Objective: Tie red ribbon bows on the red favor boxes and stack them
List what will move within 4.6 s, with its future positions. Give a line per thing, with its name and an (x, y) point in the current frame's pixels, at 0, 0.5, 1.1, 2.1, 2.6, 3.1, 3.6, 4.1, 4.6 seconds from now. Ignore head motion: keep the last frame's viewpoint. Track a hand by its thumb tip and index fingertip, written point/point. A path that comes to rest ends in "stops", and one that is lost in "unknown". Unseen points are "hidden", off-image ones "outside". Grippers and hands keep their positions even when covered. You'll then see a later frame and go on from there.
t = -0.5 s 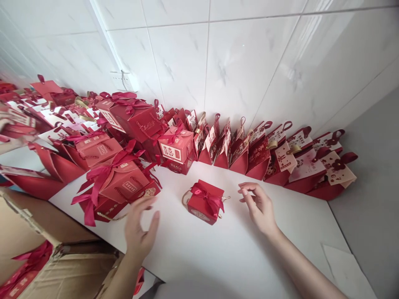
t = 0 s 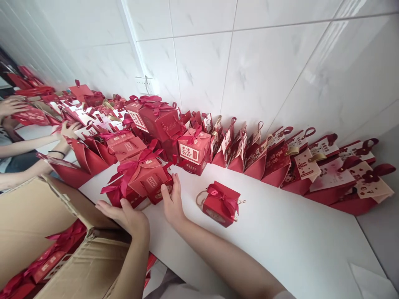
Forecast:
small red favor box with bow and gold rope handles: (221, 204) (221, 204) (221, 204) (221, 204) (221, 204) (234, 197) (246, 195) (245, 193) (242, 194)
large red favor box with cream label and bow: (148, 178) (124, 188) (90, 180) (87, 172) (106, 172) (106, 172) hidden hidden hidden
dark red favor box with gold lettering and red handles: (125, 195) (115, 205) (110, 198) (111, 189) (117, 185) stops
small red favor box with round gold emblem: (167, 173) (167, 173) (167, 173) (143, 175) stops
left hand: (126, 199)/(101, 200) (143, 203)/(116, 194) (138, 201)/(90, 200) (122, 189)/(92, 192) (163, 186)/(156, 174) (223, 193)/(233, 168) (250, 195)/(247, 180) (242, 181)/(239, 183) (239, 174)/(236, 179)
right hand: (163, 186)/(173, 174) (145, 223)/(154, 197) (118, 214)/(118, 199) (150, 182)/(153, 170) (162, 235)/(159, 216) (258, 237)/(264, 248) (265, 190)/(258, 187) (268, 193)/(266, 194) (264, 221)/(256, 225)

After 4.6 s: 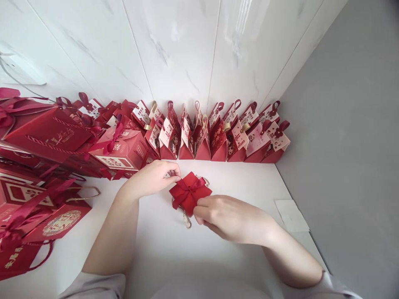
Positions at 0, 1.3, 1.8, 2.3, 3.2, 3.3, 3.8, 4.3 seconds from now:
left hand: (180, 177)/(179, 182) (180, 196)/(175, 205) (179, 191)/(167, 197) (178, 192)/(166, 201) (187, 190)/(179, 191) (190, 193)/(184, 192) (191, 198)/(184, 199) (190, 195)/(188, 196)
right hand: (211, 218)/(204, 228) (198, 190)/(201, 197) (194, 191)/(197, 199) (196, 192)/(199, 200) (193, 190)/(205, 198) (193, 187)/(204, 197) (193, 172)/(199, 190) (192, 187)/(203, 194)

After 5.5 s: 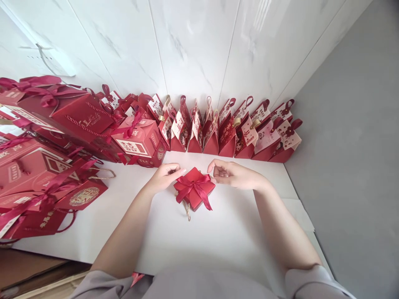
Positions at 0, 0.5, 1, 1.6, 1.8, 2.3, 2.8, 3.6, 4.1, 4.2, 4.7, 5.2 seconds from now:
small red favor box with bow and gold rope handles: (195, 189) (194, 189) (194, 188) (195, 188) (194, 187) (193, 190) (192, 192) (206, 171) (208, 167) (208, 165) (203, 165) (202, 163)
left hand: (186, 170)/(173, 177) (186, 170)/(184, 175) (189, 178)/(175, 181) (188, 171)/(190, 176) (188, 170)/(190, 176) (187, 172)/(179, 182) (186, 205)/(195, 173) (197, 177)/(198, 161) (200, 169)/(200, 157) (199, 169)/(198, 155) (190, 165)/(195, 156) (189, 164)/(194, 157)
right hand: (212, 179)/(210, 176) (205, 173)/(212, 183) (205, 168)/(208, 179) (172, 216)/(172, 208) (174, 221)/(174, 213) (181, 223)/(175, 211) (205, 232)/(190, 216) (207, 183)/(211, 161) (218, 167)/(214, 158) (219, 166)/(213, 157) (221, 167)/(217, 152) (217, 171)/(216, 151)

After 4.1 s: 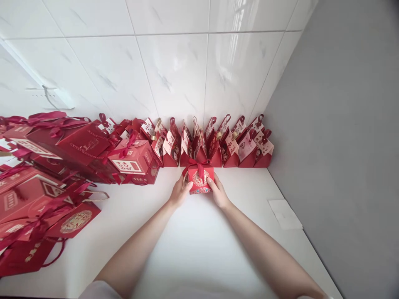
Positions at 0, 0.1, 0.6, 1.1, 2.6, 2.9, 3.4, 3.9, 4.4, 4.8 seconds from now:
small red favor box with bow and gold rope handles: (200, 179) (200, 177) (195, 177) (194, 176) (186, 175) (193, 175) (199, 170) (199, 171) (190, 177) (197, 177)
left hand: (192, 181)/(192, 170) (192, 181)/(190, 169) (183, 179)/(187, 170) (182, 178)/(187, 171) (170, 175)/(179, 169) (181, 178)/(182, 168) (185, 182)/(186, 167) (185, 180)/(185, 166) (175, 173)/(185, 172) (183, 175)/(188, 171)

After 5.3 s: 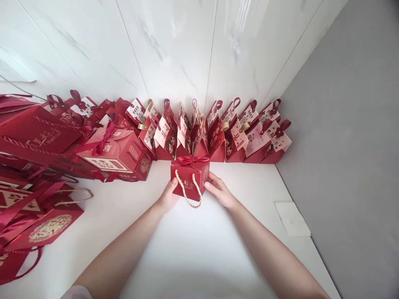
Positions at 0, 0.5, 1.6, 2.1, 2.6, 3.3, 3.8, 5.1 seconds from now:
small red favor box with bow and gold rope handles: (190, 177) (187, 183) (195, 176) (194, 175) (194, 186) (190, 187) (193, 187) (189, 195)
right hand: (206, 184)/(197, 173) (206, 185)/(205, 181) (210, 177)/(210, 196) (210, 177)/(209, 194) (205, 182)/(205, 174) (219, 171)/(214, 167) (257, 168)/(242, 165) (220, 201)/(210, 199)

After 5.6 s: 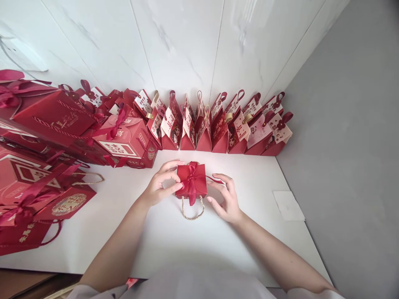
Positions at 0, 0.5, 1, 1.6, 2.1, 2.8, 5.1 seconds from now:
left hand: (182, 185)/(180, 187) (176, 172)/(175, 184) (177, 172)/(178, 174) (174, 173)/(170, 185) (186, 201)/(177, 156) (201, 189)/(187, 157) unknown
right hand: (210, 194)/(210, 181) (207, 197)/(201, 189) (212, 179)/(207, 175) (202, 181)/(198, 162) (217, 172)/(212, 167) (224, 160)/(219, 160) (213, 171)/(213, 171)

